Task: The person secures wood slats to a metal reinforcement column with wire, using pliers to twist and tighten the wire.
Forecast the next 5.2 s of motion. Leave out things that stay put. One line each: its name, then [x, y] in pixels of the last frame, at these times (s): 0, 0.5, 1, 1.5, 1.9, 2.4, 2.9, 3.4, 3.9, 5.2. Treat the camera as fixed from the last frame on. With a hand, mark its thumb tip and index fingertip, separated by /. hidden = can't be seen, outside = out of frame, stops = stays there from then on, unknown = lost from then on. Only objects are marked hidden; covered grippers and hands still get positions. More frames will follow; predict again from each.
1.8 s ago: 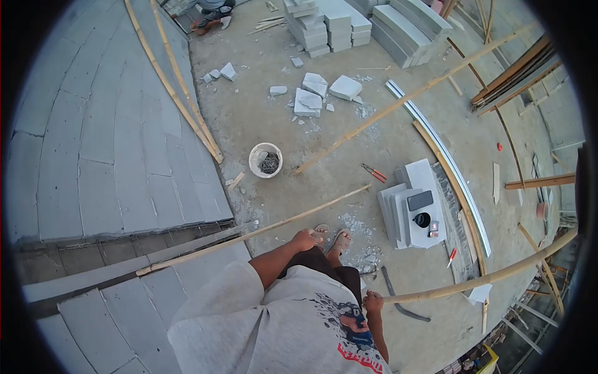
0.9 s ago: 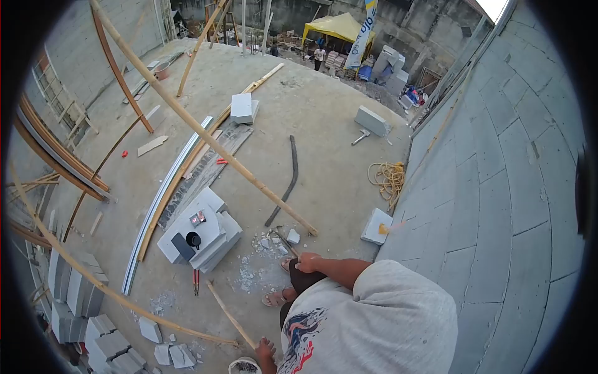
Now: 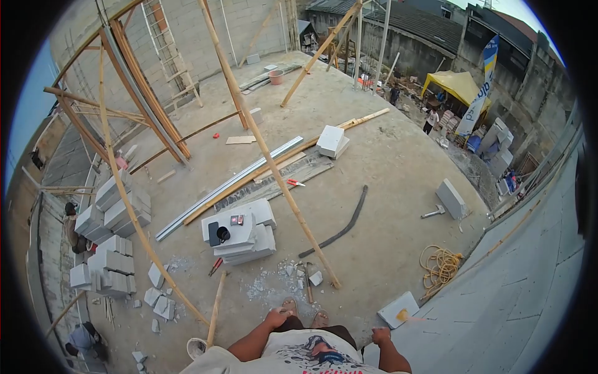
left hand: [292, 313]/[286, 312] [283, 300]/[276, 300] [262, 310]/[254, 312] [314, 323]/[307, 327] [314, 326]/[308, 330] [300, 353]/[296, 356] [287, 340]/[287, 343] [319, 294]/[315, 296] [378, 225]/[372, 228] [431, 217]/[425, 220]
right hand: [372, 335]/[373, 333] [358, 293]/[361, 294] [338, 258]/[340, 263] [382, 280]/[384, 283] [378, 277]/[381, 279] [344, 293]/[345, 291] [352, 296]/[355, 293] [400, 269]/[400, 270] [446, 262]/[445, 270] [438, 156]/[437, 155]

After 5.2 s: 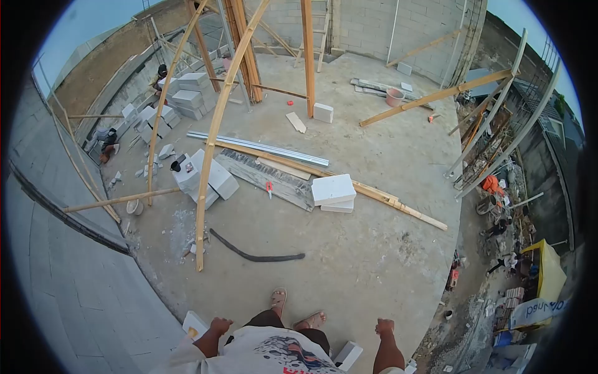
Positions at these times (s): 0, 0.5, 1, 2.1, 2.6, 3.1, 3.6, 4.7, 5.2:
left hand: [231, 325]/[231, 320] [242, 319]/[241, 320] [227, 346]/[227, 345] [218, 349]/[221, 349] [225, 348]/[225, 345] [220, 345]/[219, 343] [218, 337]/[220, 337] [220, 344]/[223, 346] [228, 348]/[228, 346]
right hand: [374, 328]/[376, 326] [327, 306]/[328, 308] [308, 314]/[311, 313] [300, 312]/[303, 311] [270, 312]/[279, 313] [284, 321]/[293, 320] stops

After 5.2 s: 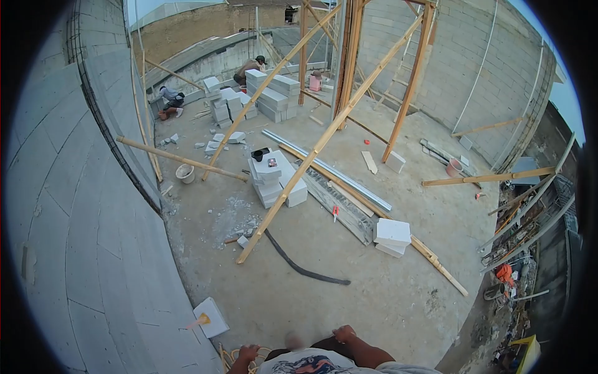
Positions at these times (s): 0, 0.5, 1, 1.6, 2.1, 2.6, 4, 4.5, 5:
left hand: [260, 349]/[257, 347] [274, 333]/[272, 335] [335, 303]/[333, 297] [380, 263]/[374, 267] [433, 183]/[427, 184] [425, 185]/[423, 190] [397, 119]/[397, 121] [383, 88]/[380, 90] [388, 77]/[385, 80]
right hand: [335, 333]/[336, 334] [349, 329]/[349, 328] [405, 318]/[406, 317] [443, 293]/[442, 297] [471, 235]/[471, 238] [470, 194]/[471, 194] [429, 109]/[430, 110] [415, 66]/[416, 68] [383, 29]/[383, 28]

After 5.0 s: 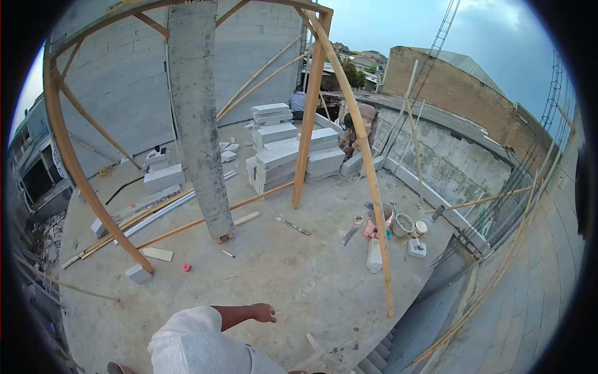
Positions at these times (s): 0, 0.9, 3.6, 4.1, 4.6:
left hand: [276, 322]/[271, 314] [294, 331]/[281, 325] unknown
right hand: [548, 209]/[554, 208] [570, 205]/[573, 205] unknown

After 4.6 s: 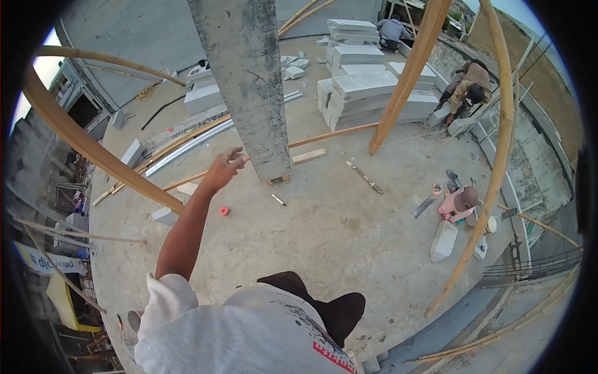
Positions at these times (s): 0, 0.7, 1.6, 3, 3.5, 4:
long yellow spirit level: hidden hidden hidden hidden outside [378, 5]
left hand: [246, 158]/[241, 151] [184, 14]/[181, 18] [202, 13]/[196, 24] unknown
right hand: [417, 366]/[421, 372] [436, 79]/[438, 78] unknown

